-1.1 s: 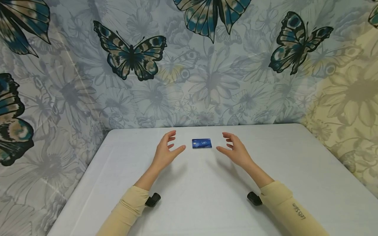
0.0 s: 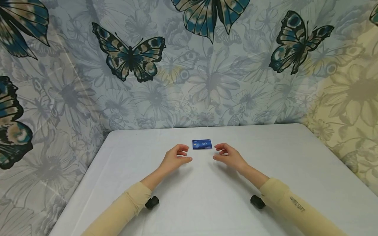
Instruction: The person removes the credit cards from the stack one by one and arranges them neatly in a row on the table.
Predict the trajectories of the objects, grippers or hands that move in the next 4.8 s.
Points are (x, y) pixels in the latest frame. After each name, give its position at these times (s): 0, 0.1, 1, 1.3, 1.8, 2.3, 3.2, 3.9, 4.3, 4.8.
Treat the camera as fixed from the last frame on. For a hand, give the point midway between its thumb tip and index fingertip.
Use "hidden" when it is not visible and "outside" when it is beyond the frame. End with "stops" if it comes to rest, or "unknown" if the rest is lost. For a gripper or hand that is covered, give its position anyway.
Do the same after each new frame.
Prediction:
blue VIP card: (202, 144) (202, 144) (202, 144) (203, 144) (203, 144) (203, 143) (200, 145) (189, 158) (179, 164) (161, 171)
left hand: (195, 153) (196, 153) (199, 146) (199, 145) (200, 146) (200, 144) (197, 146) (186, 159) (175, 166) (157, 172)
right hand: (220, 152) (220, 152) (217, 145) (215, 144) (215, 145) (215, 143) (212, 146) (203, 158) (193, 166) (175, 171)

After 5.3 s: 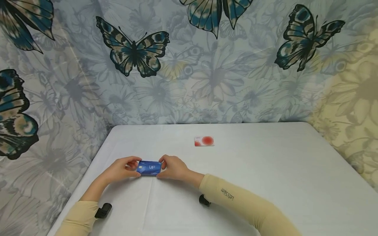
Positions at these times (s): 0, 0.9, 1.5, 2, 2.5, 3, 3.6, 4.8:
left hand: (146, 168) (140, 168) (139, 169) (148, 167) (171, 167) (193, 173) (204, 180) (207, 156)
right hand: (163, 170) (157, 170) (157, 170) (170, 169) (190, 169) (206, 173) (217, 182) (222, 155)

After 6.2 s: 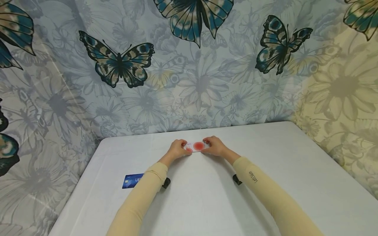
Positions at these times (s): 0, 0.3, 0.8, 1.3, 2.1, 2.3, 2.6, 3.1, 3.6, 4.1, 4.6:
white card with red circle: (196, 147) (196, 147) (196, 146) (196, 145) (194, 152) (193, 155) (192, 162) (192, 175) (188, 181) (176, 179) (164, 178)
left hand: (194, 149) (194, 148) (194, 147) (194, 145) (191, 153) (190, 156) (188, 163) (187, 177) (183, 183) (172, 182) (160, 179)
right hand: (207, 147) (208, 147) (208, 145) (209, 144) (208, 152) (208, 155) (207, 162) (208, 175) (203, 180) (191, 178) (179, 176)

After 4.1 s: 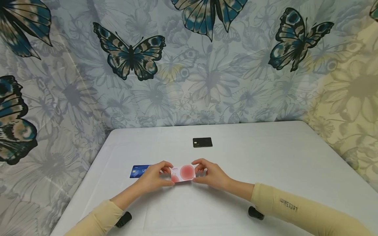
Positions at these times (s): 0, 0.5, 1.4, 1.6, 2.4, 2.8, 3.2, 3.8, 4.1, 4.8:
white card with red circle: (183, 173) (171, 171) (164, 170) stops
left hand: (179, 176) (167, 173) (160, 172) (160, 172) (160, 172) (164, 170) (176, 173) (195, 176) (198, 180) (202, 185)
right hand: (198, 173) (186, 171) (178, 171) (178, 171) (179, 171) (182, 172) (188, 172) (208, 176) (215, 180) (219, 186)

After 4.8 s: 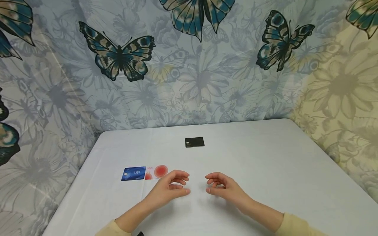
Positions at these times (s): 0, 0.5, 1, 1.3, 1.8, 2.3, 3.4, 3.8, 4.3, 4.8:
left hand: (194, 184) (196, 172) (196, 161) (196, 154) (194, 147) (192, 142) stops
right hand: (211, 184) (212, 173) (217, 162) (215, 155) (210, 147) (208, 142) stops

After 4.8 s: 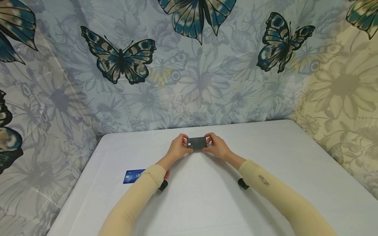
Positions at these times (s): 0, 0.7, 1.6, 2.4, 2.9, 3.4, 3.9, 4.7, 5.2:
black chip card: (197, 143) (197, 152) (196, 168) (187, 172) (182, 171) stops
left hand: (196, 144) (195, 154) (193, 170) (184, 174) (179, 173) stops
right hand: (209, 143) (210, 152) (210, 169) (201, 172) (195, 171) (194, 172) (195, 172) (196, 173) (198, 173)

